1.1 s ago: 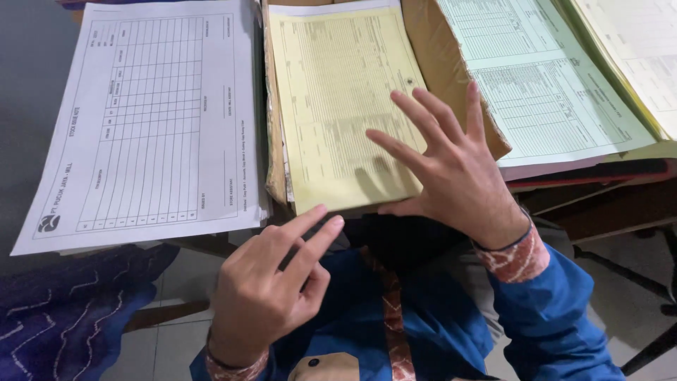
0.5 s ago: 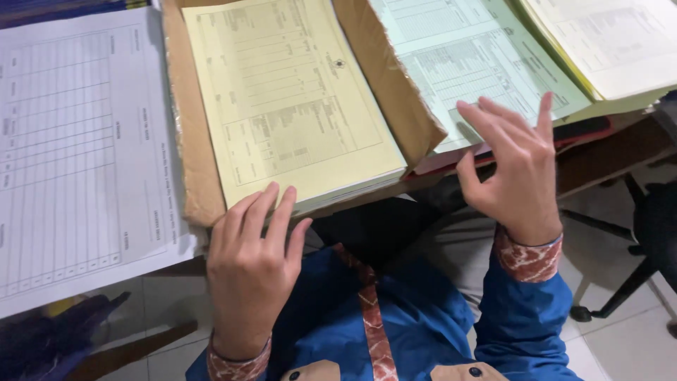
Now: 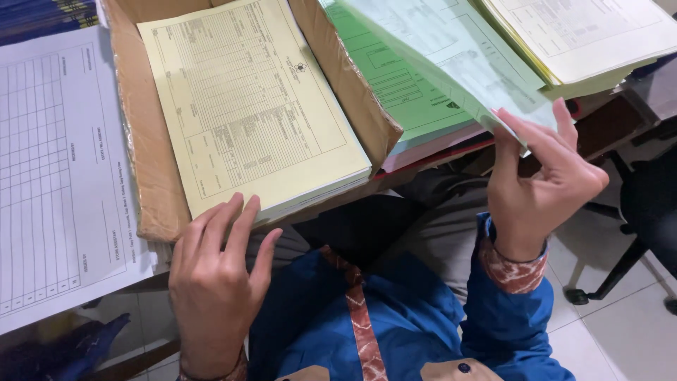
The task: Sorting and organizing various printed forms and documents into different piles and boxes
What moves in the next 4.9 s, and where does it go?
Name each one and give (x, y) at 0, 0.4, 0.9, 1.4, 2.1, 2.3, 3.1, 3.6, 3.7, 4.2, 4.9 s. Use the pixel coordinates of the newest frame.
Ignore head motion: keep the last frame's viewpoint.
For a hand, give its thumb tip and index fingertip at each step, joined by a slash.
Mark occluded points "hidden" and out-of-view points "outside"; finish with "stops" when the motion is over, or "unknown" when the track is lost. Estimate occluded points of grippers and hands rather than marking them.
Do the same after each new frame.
light green printed form: (455, 53) (299, 117) (227, 142) (159, 124) stops
white stock issue note form: (53, 175) (53, 175) (53, 175) (53, 175) (119, 183) (282, 146) (398, 129) (322, 153) (302, 162) (293, 186) (269, 174)
left hand: (275, 227)/(255, 199) (286, 253)/(265, 249) (254, 246)/(245, 240) (128, 293)/(20, 270) (89, 316)/(49, 337) (206, 287)/(183, 325) (245, 204)/(240, 196) (237, 191)/(245, 177) (250, 209)/(260, 191) (253, 257)/(253, 246) (216, 261)/(223, 245)
right hand: (501, 125)/(497, 114) (317, 225)/(309, 217) (319, 261)/(273, 175) (292, 227)/(255, 138) (240, 177)/(208, 101) (284, 96)/(283, 88) (489, 300)/(477, 231) (357, 286)/(353, 287) (328, 320)/(318, 301) (308, 308)/(315, 304) (361, 246)/(351, 251)

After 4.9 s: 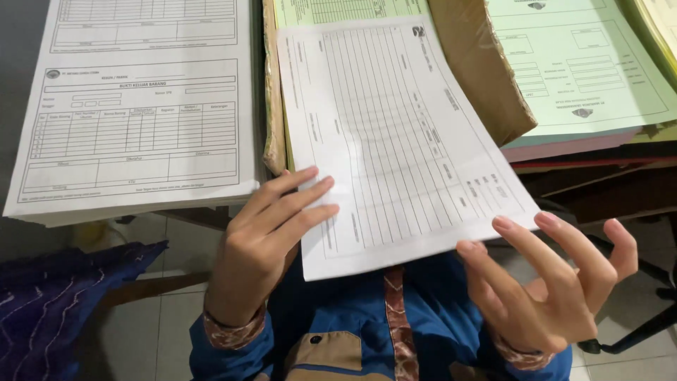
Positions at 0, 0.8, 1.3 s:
white stock issue note form: (391, 146) (371, 104) (368, 109)
left hand: (324, 217)/(334, 203) (358, 225)/(347, 185) (350, 219)/(345, 142)
right hand: (475, 243)/(459, 244) (419, 207)/(454, 180) (431, 194)/(459, 166)

